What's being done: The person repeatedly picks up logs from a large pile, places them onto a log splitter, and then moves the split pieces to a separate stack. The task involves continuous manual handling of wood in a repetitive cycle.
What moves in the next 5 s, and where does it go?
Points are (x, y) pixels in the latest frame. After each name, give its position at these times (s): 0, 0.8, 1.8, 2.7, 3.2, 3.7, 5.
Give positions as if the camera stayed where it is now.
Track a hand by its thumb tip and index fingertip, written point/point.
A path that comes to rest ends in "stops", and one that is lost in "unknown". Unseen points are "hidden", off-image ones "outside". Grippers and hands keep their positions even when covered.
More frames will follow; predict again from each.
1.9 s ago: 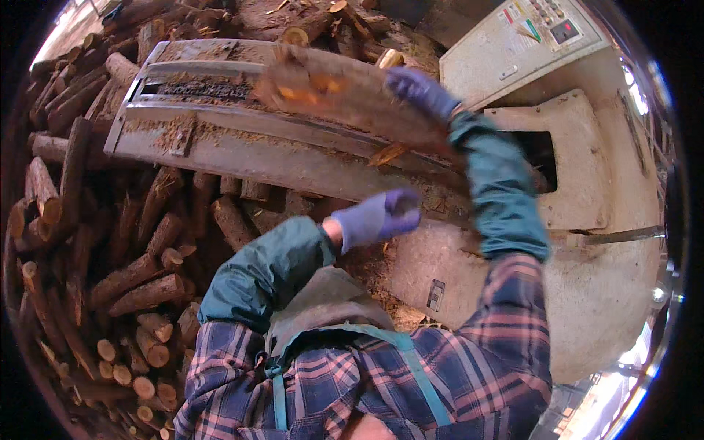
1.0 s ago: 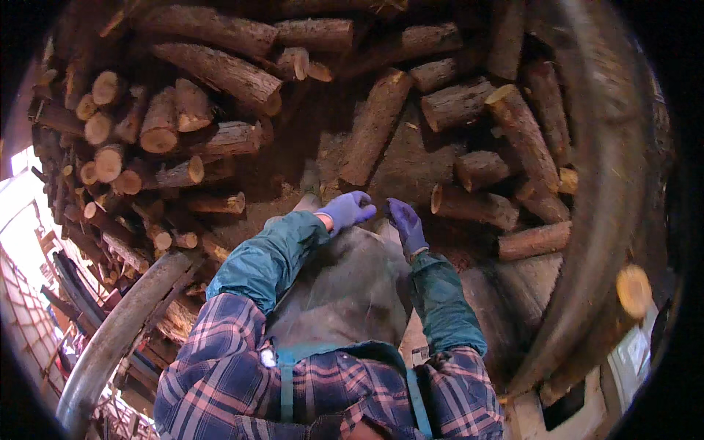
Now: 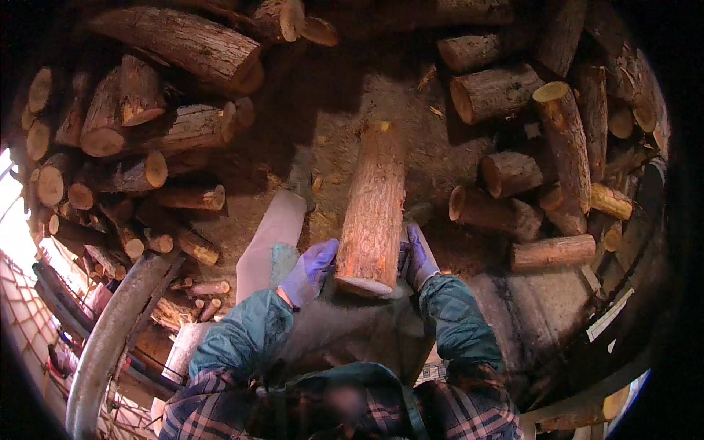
thick reddish log: (374, 209) (367, 333) (635, 293) hidden hidden hidden hidden
left hand: (336, 250)/(340, 242) (307, 344)/(340, 343) (480, 378)/(474, 356) (197, 73)/(211, 76) unknown
right hand: (411, 227)/(391, 232) (410, 249)/(374, 245) (642, 305)/(644, 285) outside unknown

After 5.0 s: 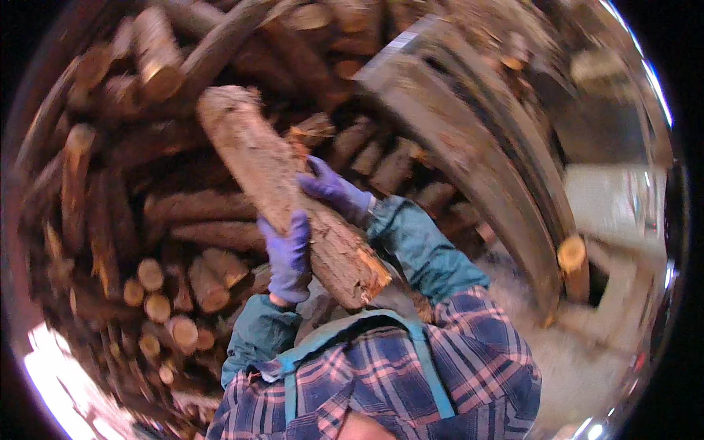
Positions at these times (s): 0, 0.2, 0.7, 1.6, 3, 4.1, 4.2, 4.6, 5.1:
log with torn bark: (288, 192) (339, 145) (487, 157) hidden (516, 191) (516, 191) (516, 191) (516, 191) hidden
thick rough-barked log: (157, 49) (157, 49) (157, 49) (93, 68) (141, 87) (172, 69) (188, 55) (401, 74) (494, 156)
left hand: (292, 215)/(276, 201) (378, 211)/(373, 187) (398, 244)/(410, 231) (103, 85)/(117, 85) (143, 92)/(159, 86) (151, 97)/(168, 91) (164, 85)/(177, 74) (393, 54)/(422, 32) (451, 128)/(477, 105)
right hand: (294, 182)/(292, 159) (370, 157)/(363, 83) (492, 179)/(503, 155) (129, 71)/(143, 68) (182, 106)/(183, 122) (181, 103)/(198, 96) (186, 93)/(213, 83) (389, 91)/(389, 85) (410, 153)/(403, 142)

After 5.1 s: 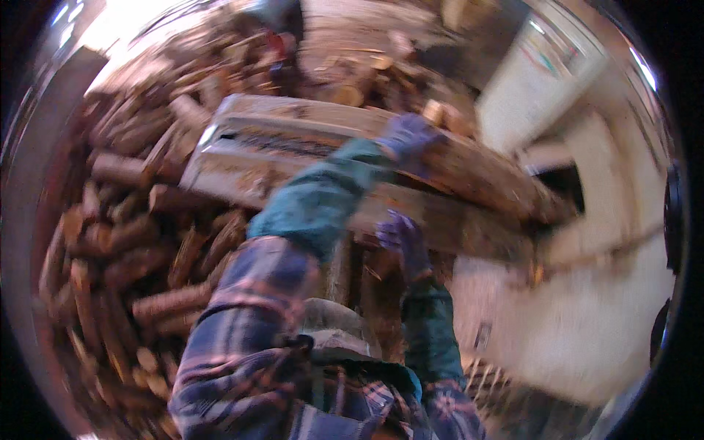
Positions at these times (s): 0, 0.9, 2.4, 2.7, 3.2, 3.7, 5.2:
thick rough-barked log: (484, 176) (453, 177) (480, 179) (502, 198) (502, 198) (502, 198) hidden
pale grey-barked log: (339, 269) (339, 269) (339, 269) (339, 269) (350, 263) (332, 303) (438, 194)
left hand: (432, 170)/(445, 133) (264, 365)/(262, 366) (321, 307)/(324, 310) (340, 300)/(340, 301) (338, 280)/(334, 282) (358, 323)/(344, 317) (349, 342)/(345, 341)
right hand: (403, 218)/(394, 209) (298, 293)/(296, 289) (453, 161)/(450, 152) (341, 290)/(342, 289) (359, 254)/(359, 257) (355, 289)/(349, 297) (497, 128)/(494, 126)

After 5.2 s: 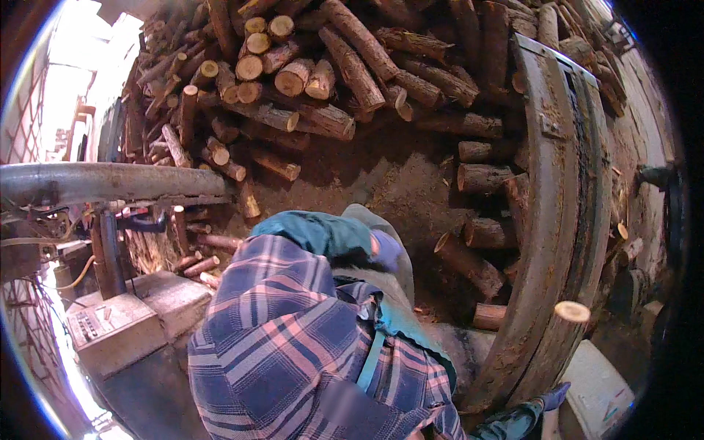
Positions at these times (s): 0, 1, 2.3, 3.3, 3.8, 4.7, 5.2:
long brown log: (361, 38) (350, 40) (549, 133) (582, 254) stops
slender reddish log: (352, 71) (352, 71) (352, 71) (352, 71) (352, 70) (499, 122) (593, 230)
left hand: (392, 268)/(387, 259) (353, 55)/(348, 57) (480, 201)/(502, 182) (412, 154)/(413, 153) (354, 70)/(356, 79) (500, 141)/(501, 122) (501, 271)/(514, 272)
right hand: (570, 383)/(571, 377) (388, 55)/(394, 69) (536, 149)/(537, 143) (432, 105)/(438, 101) (358, 56)/(366, 64) (524, 102)/(519, 108) (598, 255)/(610, 250)

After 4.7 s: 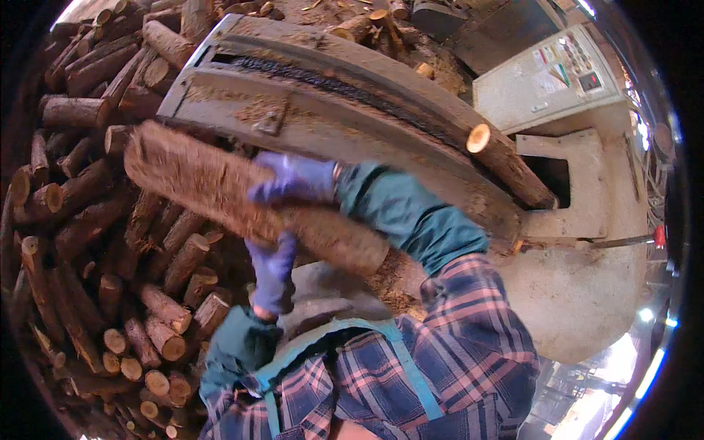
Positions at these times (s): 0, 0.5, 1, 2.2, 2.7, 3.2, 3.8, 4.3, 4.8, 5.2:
slender reddish log: (264, 209) (397, 94) (514, 172) (514, 172) (514, 172) (514, 172) (514, 172) (514, 172) hidden hidden
knotty log with splintered bark: (142, 217) (142, 217) (142, 217) (151, 254) (124, 203) (304, 40) (372, 90) (391, 101) (407, 87) (362, 103)
left hand: (290, 234)/(266, 211) (409, 237)/(412, 219) (228, 274)/(228, 276) (152, 276)/(156, 257) (107, 219)/(123, 197) (336, 141)/(341, 125) (318, 49)/(318, 47) (344, 60)/(330, 62) (347, 60)/(347, 57) (209, 222)/(216, 223)
right hand: (253, 197)/(254, 178) (428, 107)/(425, 80) (247, 146)/(237, 142) (164, 256)/(181, 245) (119, 211)/(136, 178) (340, 71)/(344, 32) (359, 113)/(370, 69) (383, 117)/(397, 82) (401, 84)/(406, 70) (168, 174)/(168, 177)

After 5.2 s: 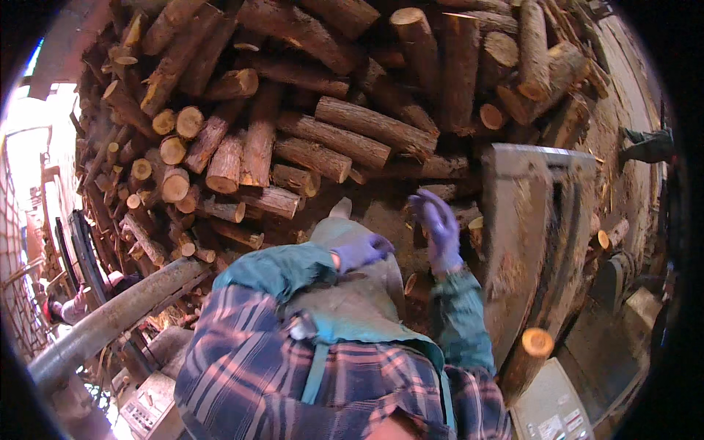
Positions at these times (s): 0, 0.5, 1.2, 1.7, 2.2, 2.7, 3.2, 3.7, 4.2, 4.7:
reddish furrowed log: (376, 126) (363, 118) (393, 151) (406, 219) (558, 336) (541, 323) (521, 368) (529, 347) hidden hidden
slim brown log: (336, 140) (336, 140) (336, 140) (336, 140) (336, 140) (336, 140) (336, 140) (336, 140) (336, 140) (298, 96)
left hand: (387, 251)/(386, 249) (307, 100)/(310, 106) (398, 202)/(399, 197) (361, 255)/(376, 235) outside outside outside (392, 260)/(391, 252) (307, 191)/(305, 191) (308, 124)/(316, 133)
right hand: (432, 209)/(424, 196) (404, 151)/(400, 152) (410, 176)/(394, 172) (421, 224)/(393, 197) (535, 347)/(568, 321) (521, 341)/(539, 334) (540, 344)/(547, 339) (426, 205)/(421, 193) (402, 125)/(389, 135) (359, 120)/(358, 130)

